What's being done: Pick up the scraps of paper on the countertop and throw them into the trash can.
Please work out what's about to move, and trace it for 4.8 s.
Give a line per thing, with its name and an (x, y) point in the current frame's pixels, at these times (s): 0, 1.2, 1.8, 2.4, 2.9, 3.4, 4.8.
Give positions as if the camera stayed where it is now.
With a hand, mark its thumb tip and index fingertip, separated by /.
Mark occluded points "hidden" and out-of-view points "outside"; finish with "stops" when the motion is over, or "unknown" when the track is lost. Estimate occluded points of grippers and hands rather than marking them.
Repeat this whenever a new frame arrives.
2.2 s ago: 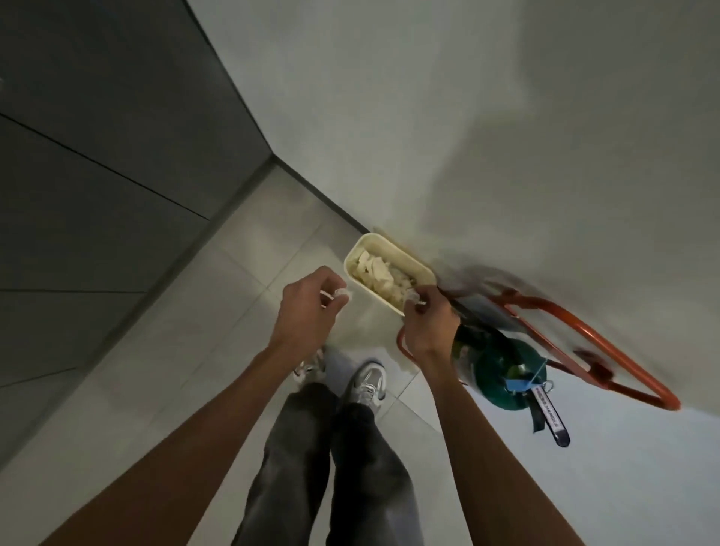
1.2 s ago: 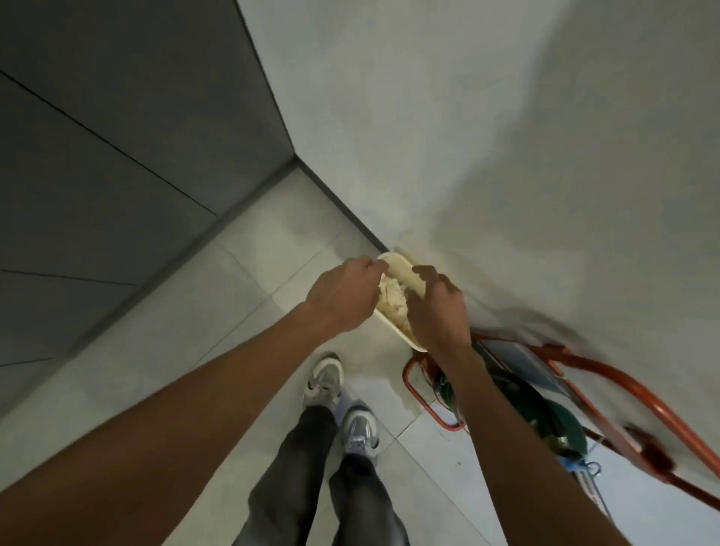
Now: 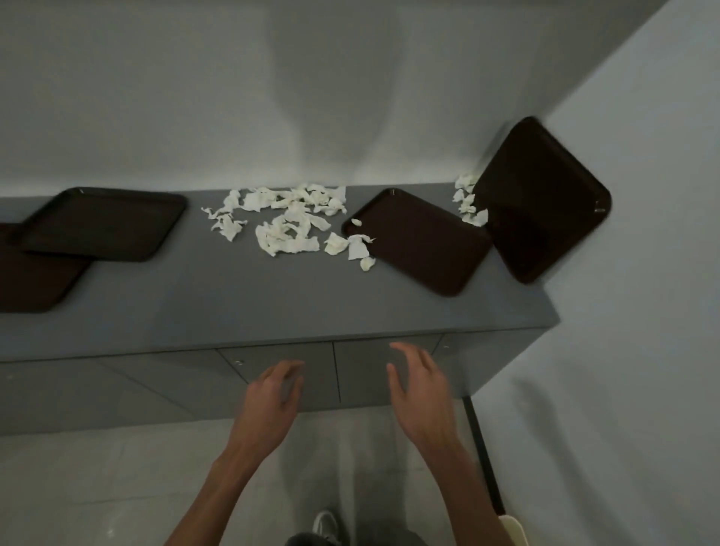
crumpled white paper scrap: (335, 243) (338, 250) (330, 249) (360, 283) (458, 422) (516, 537) hidden
tiny white paper wad: (357, 222) (357, 222) (360, 217) (413, 303) (536, 486) outside hidden
left hand: (299, 382)/(303, 370) (328, 260)/(334, 249) (325, 254)/(337, 248) (362, 287)/(356, 295) (471, 429)/(466, 427) outside/(523, 538) (489, 465)/(496, 453)
right hand: (392, 365)/(394, 346) (366, 210)/(362, 205) (366, 219)/(363, 213) (410, 304)/(410, 300) (537, 483)/(536, 480) outside (547, 514)/(548, 498)

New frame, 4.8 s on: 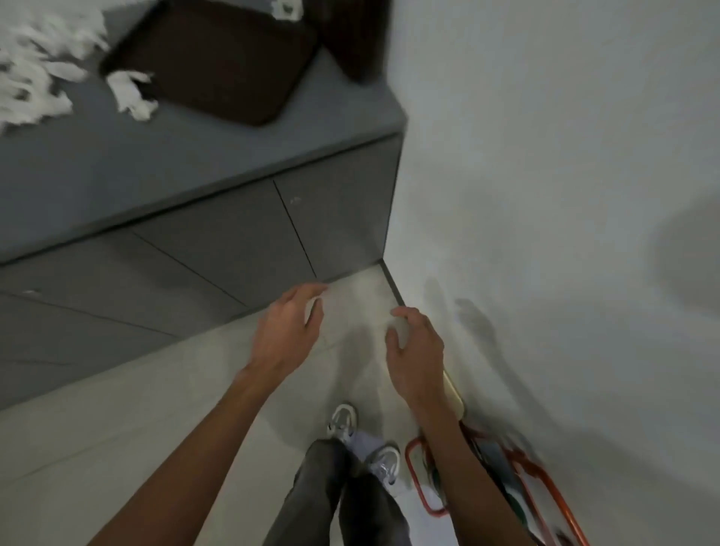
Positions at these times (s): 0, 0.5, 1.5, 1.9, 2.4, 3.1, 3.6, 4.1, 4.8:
white paper scrap with twisted tip: (125, 88) (125, 88) (132, 87) (142, 89) (90, 85) (255, 220) (400, 343) hidden hidden
small white paper wad: (143, 109) (143, 109) (138, 115) (162, 130) (164, 111) (315, 254) (452, 382) hidden hidden
left hand: (317, 301)/(326, 286) (38, 264)/(35, 247) (92, 80)/(94, 41) (92, 70)/(114, 63) (66, 53)/(64, 69) (238, 217)/(236, 215) (417, 350)/(417, 344) (427, 373)/(425, 376) (403, 362)/(410, 350)
right hand: (393, 330)/(393, 314) (207, 210)/(196, 192) (121, 103)/(113, 87) (154, 116)/(145, 115) (148, 100)/(133, 95) (303, 241)/(305, 236) (450, 377)/(448, 372) (441, 404)/(438, 397) (425, 380)/(433, 368)

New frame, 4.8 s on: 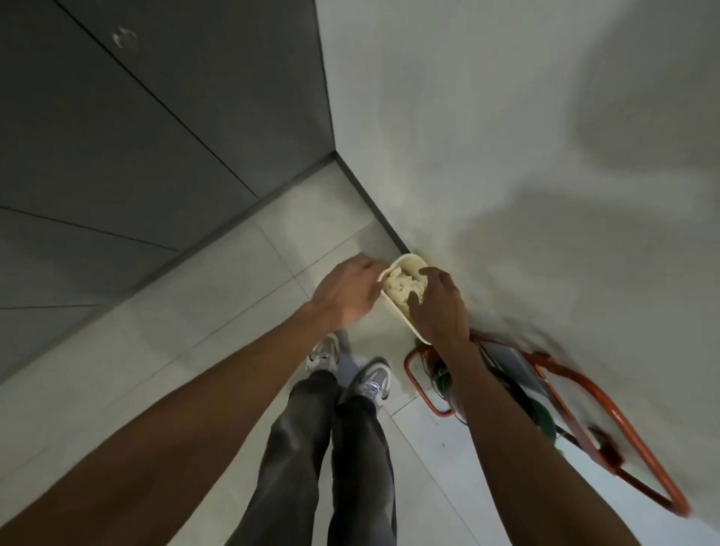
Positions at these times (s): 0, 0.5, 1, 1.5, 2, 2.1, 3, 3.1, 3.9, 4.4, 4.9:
left hand: (380, 280)/(386, 262) outside unknown
right hand: (414, 297)/(421, 278) outside unknown

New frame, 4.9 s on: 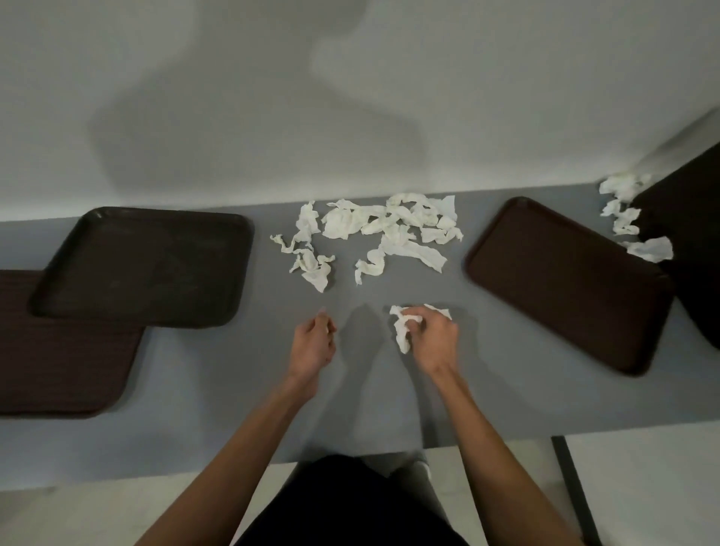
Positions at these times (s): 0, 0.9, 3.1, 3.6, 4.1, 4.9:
wide white paper strip: (405, 323) outside hidden hidden hidden hidden
left hand: (325, 314)/(333, 331) (707, 545)/outside outside outside outside (432, 483)/(430, 459)
right hand: (418, 326)/(402, 320) outside outside outside outside (537, 449)/(526, 431)

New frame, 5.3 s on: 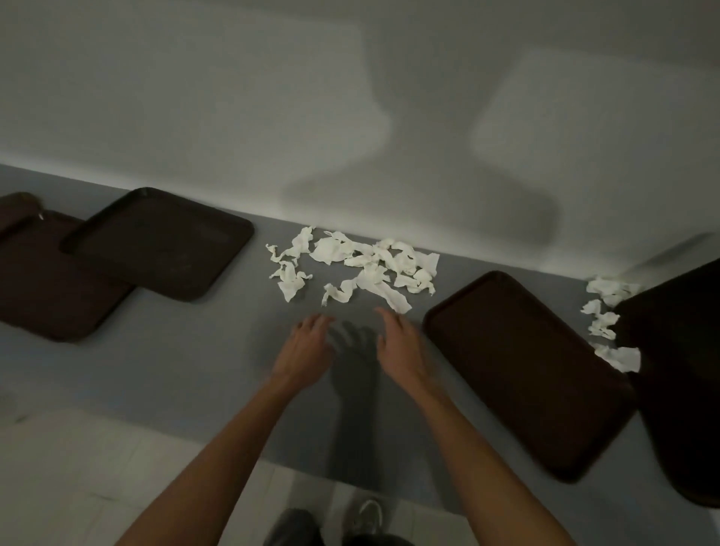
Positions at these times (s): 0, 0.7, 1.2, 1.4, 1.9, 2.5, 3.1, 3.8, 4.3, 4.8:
small curled white paper scrap: (340, 292) (332, 318) (308, 350) (314, 355) (434, 473) outside hidden hidden hidden hidden
long white paper scrap: (386, 290) (358, 326) (370, 373) (366, 384) (484, 518) outside hidden hidden hidden hidden
left hand: (327, 348)/(332, 320) (320, 327)/(335, 314) (301, 352)/(305, 353) (305, 358)/(311, 358) (427, 475)/(436, 477) outside outside outside outside (235, 473)/(246, 450)
right hand: (381, 338)/(380, 309) (367, 350)/(368, 332) (373, 395)/(370, 373) (374, 396)/(363, 384) (491, 525)/(490, 515) outside outside outside outside (352, 512)/(367, 488)

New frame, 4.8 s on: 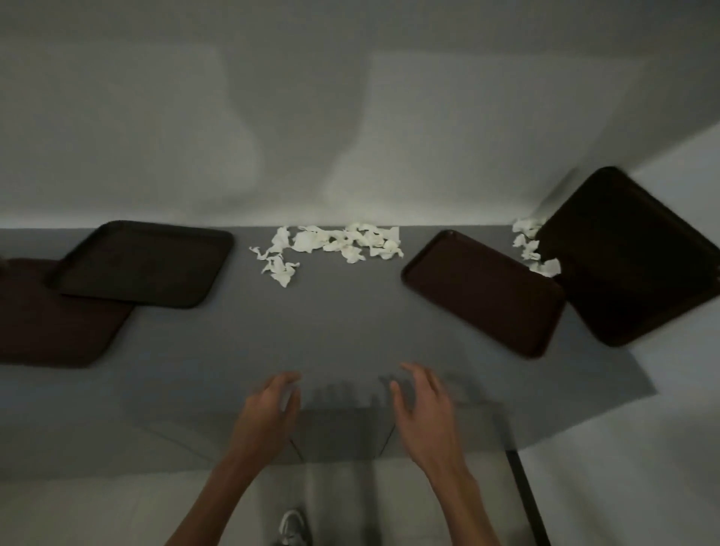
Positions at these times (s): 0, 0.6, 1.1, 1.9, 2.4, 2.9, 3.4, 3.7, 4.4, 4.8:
ragged crumpled white paper scrap: (280, 270) (283, 268) (286, 309) (238, 318) (266, 317) (406, 411) outside outside hidden hidden
thin twisted white paper scrap: (277, 242) (277, 242) (277, 242) (276, 284) (329, 314) (492, 456) outside outside hidden hidden
left hand: (295, 398)/(296, 384) (283, 269)/(277, 257) (285, 304)/(284, 303) (227, 315)/(235, 303) (259, 314)/(264, 305) (411, 431)/(419, 422) outside outside outside outside
right hand: (397, 385)/(402, 370) (325, 302)/(325, 292) (315, 277)/(311, 272) (281, 296)/(278, 296) (340, 316)/(328, 307) (500, 476)/(504, 458) outside outside outside outside

